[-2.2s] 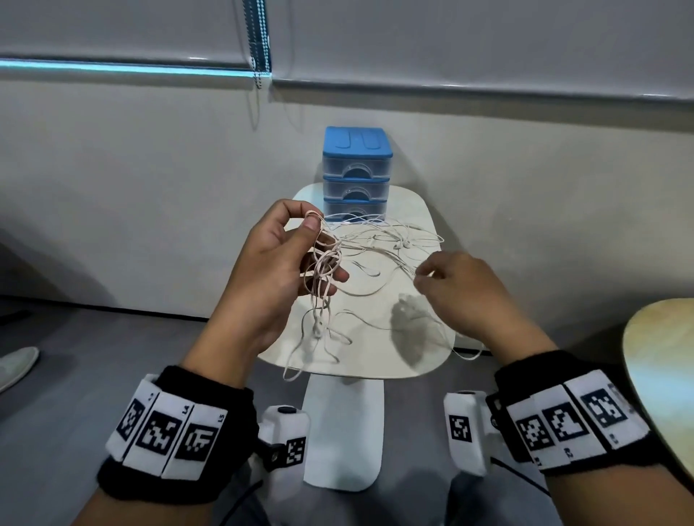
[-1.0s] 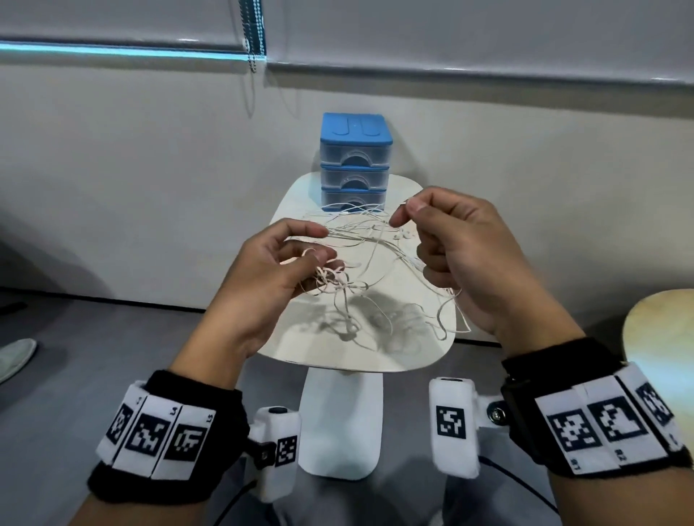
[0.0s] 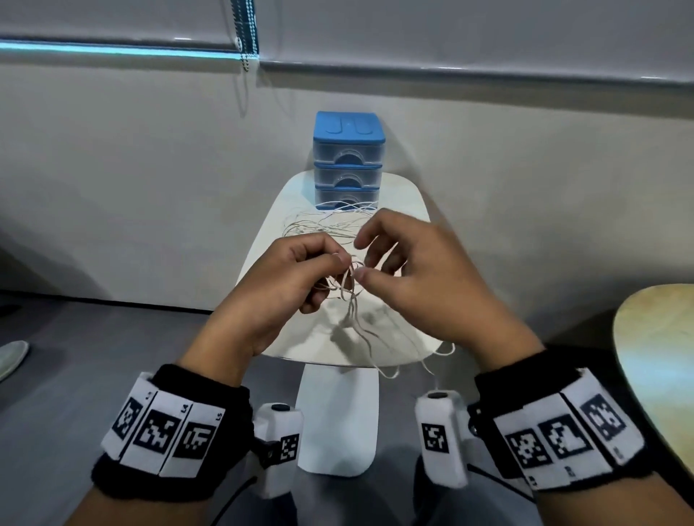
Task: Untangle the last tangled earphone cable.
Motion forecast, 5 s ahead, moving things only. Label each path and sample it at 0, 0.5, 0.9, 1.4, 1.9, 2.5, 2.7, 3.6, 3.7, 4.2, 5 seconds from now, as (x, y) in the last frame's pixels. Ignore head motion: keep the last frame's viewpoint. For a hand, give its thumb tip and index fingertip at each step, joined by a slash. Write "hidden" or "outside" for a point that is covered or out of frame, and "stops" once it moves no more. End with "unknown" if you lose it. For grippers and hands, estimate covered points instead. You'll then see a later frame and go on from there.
tangled white earphone cable: (347, 284) (330, 279) (333, 268) (347, 275) (355, 272) (349, 266) (345, 268) (342, 259) (338, 260) (347, 241) (327, 258)
left hand: (346, 261)/(344, 274) (329, 250)/(334, 263) (327, 238)/(334, 248) (346, 242)/(344, 252) (351, 233)/(353, 252) (359, 233)/(355, 235) (355, 239)/(367, 233) (372, 246)/(371, 262) (367, 253)/(360, 267) (366, 242)/(361, 258) (348, 259)/(340, 263)
right hand: (357, 272)/(361, 256) (345, 274)/(363, 256) (361, 259)/(353, 250) (369, 257)/(370, 242) (374, 249)/(381, 232) (356, 247)/(365, 260) (404, 145)/(410, 168) (363, 234)/(378, 260) (375, 205)/(390, 237) (496, 78)/(487, 101) (395, 206)/(395, 212)

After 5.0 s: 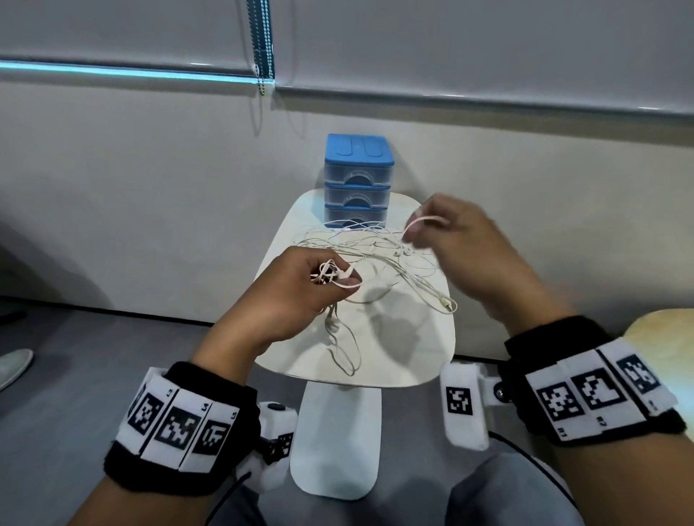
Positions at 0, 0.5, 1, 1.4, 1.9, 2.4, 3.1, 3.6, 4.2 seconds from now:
tangled white earphone cable: (338, 278) (337, 288) (344, 295) (340, 281) (347, 286) (346, 284) (364, 278) (365, 287) (356, 289)
left hand: (359, 279)/(351, 283) (365, 294)/(350, 234) (361, 308)/(364, 250) (353, 289)/(345, 273) (346, 287)/(334, 258) (355, 289)/(340, 263) (366, 258)/(362, 245) (374, 267)/(362, 235) (364, 259)/(376, 275)
right hand: (405, 229)/(406, 235) (350, 278)/(354, 286) (369, 282)/(372, 298) (359, 298)/(384, 317) (395, 294)/(402, 275) (355, 292)/(357, 304) (367, 281)/(368, 297) (371, 221)/(374, 236) (471, 142)/(454, 110)

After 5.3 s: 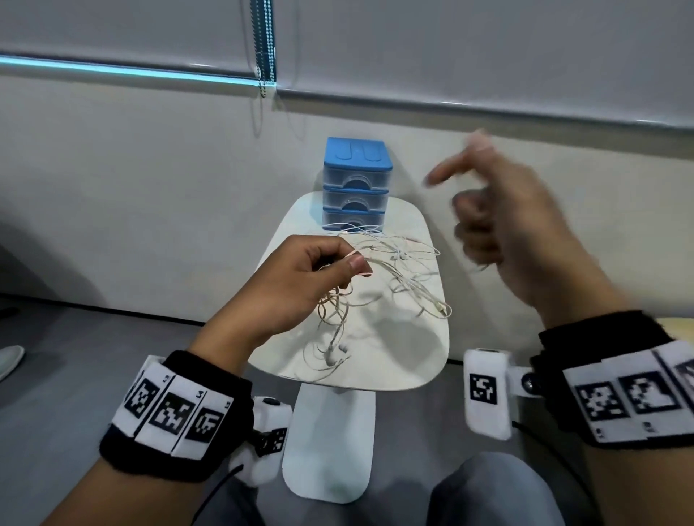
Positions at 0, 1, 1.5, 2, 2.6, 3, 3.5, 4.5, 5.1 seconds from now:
tangled white earphone cable: (338, 295) (354, 293) (344, 302) (331, 297) (312, 286) (345, 302) (341, 297) (332, 283) (322, 280)
left hand: (361, 259)/(366, 275) (359, 272)/(362, 275) (353, 293)/(363, 272) (321, 261)/(337, 221) (311, 255)/(339, 248) (387, 268)/(380, 261) (362, 250)/(361, 261) (337, 218)/(360, 223) (315, 240)/(336, 213)
right hand: (453, 164)/(433, 194) (375, 254)/(383, 276) (442, 190)/(446, 201) (390, 277)/(382, 253) (390, 258)/(383, 283) (383, 260)/(390, 281) (385, 238)/(389, 252) (431, 226)/(429, 251) (412, 203)/(403, 230)

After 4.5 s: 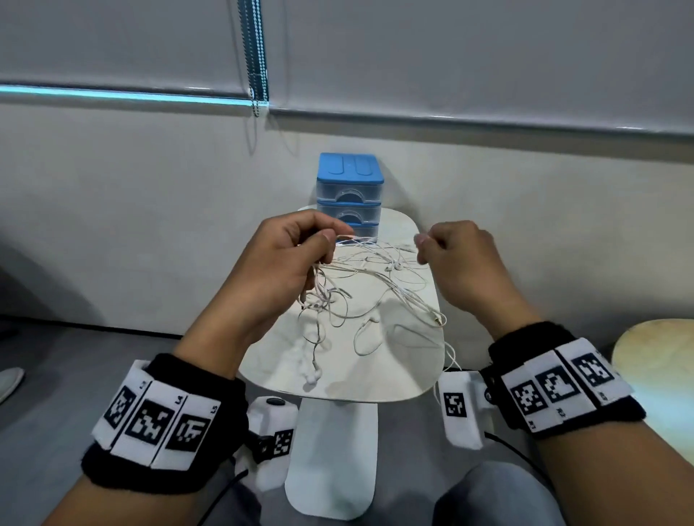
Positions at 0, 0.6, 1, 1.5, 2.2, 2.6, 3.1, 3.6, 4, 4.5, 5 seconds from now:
tangled white earphone cable: (325, 297) (315, 295) (320, 301) (309, 294) (348, 304) (341, 307) (342, 295) (353, 290) (347, 295) (355, 284) (362, 286)
left hand: (327, 234)/(350, 238) (308, 256)/(327, 229) (322, 275)/(327, 235) (314, 257)/(317, 224) (360, 285)/(371, 267) (346, 273)/(355, 285) (336, 272)/(340, 274) (345, 259)/(344, 269) (339, 260)/(339, 271) (357, 259)/(356, 246) (358, 249)/(355, 252)
right hand: (421, 237)/(420, 262) (400, 217)/(391, 244) (409, 236)/(394, 235) (309, 324)/(327, 317) (371, 273)/(365, 290) (428, 251)/(429, 268) (475, 210)/(471, 220) (382, 253)/(382, 247) (345, 268)/(353, 270) (369, 260)/(369, 266) (373, 276)/(381, 269)

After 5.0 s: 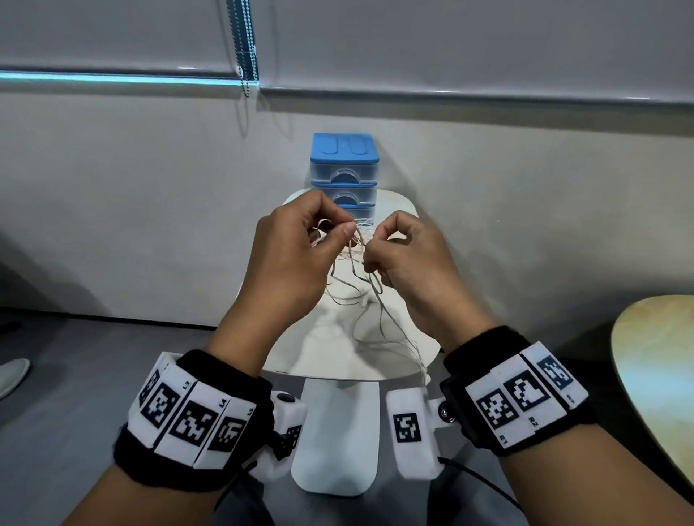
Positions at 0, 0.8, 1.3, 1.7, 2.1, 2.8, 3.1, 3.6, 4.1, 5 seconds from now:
tangled white earphone cable: (356, 265) (326, 289) (319, 281) (314, 288) (314, 284) (322, 278) (331, 275) (335, 278) (324, 287) (317, 279)
left hand: (350, 227)/(347, 230) (344, 261)/(341, 267) (330, 242)/(327, 251) (324, 254)/(324, 260) (304, 244)/(320, 241) (314, 250)/(329, 239) (321, 247)/(327, 217) (336, 248)/(331, 219) (323, 246)/(317, 227) (312, 241)/(308, 221)
right hand: (367, 254)/(374, 247) (404, 141)/(414, 152) (388, 242)/(402, 266) (387, 178)/(400, 195) (375, 281)/(379, 279) (351, 232)/(354, 244) (350, 233)/(345, 237) (354, 229)/(342, 218) (360, 301)/(350, 307) (315, 281)/(316, 274)

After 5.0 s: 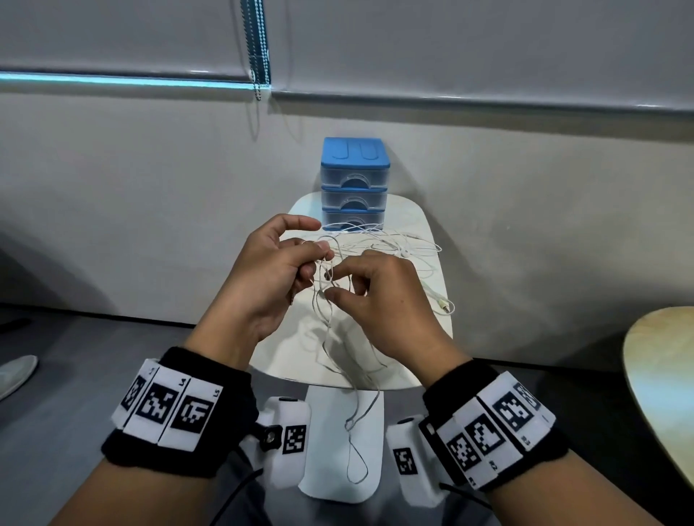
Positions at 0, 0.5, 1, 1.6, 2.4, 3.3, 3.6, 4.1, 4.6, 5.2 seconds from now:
tangled white earphone cable: (327, 286) (352, 282) (349, 286) (346, 285) (346, 288) (356, 269) (355, 271) (341, 278) (327, 282) (343, 280)
left hand: (324, 247)/(320, 227) (366, 246)/(365, 256) (347, 238)/(363, 262) (353, 250)/(359, 269) (344, 248)/(352, 270) (338, 245)/(354, 252) (344, 254)/(361, 260) (319, 249)/(334, 252) (309, 246)/(349, 259) (311, 253)/(324, 249)
right hand: (326, 288)/(327, 281) (403, 204)/(417, 222) (515, 175)/(527, 205) (449, 143)/(434, 174) (345, 258)/(363, 273) (397, 194)/(370, 218) (383, 196)/(349, 211) (428, 206)/(412, 231) (372, 271)/(360, 232) (396, 244)/(407, 284)

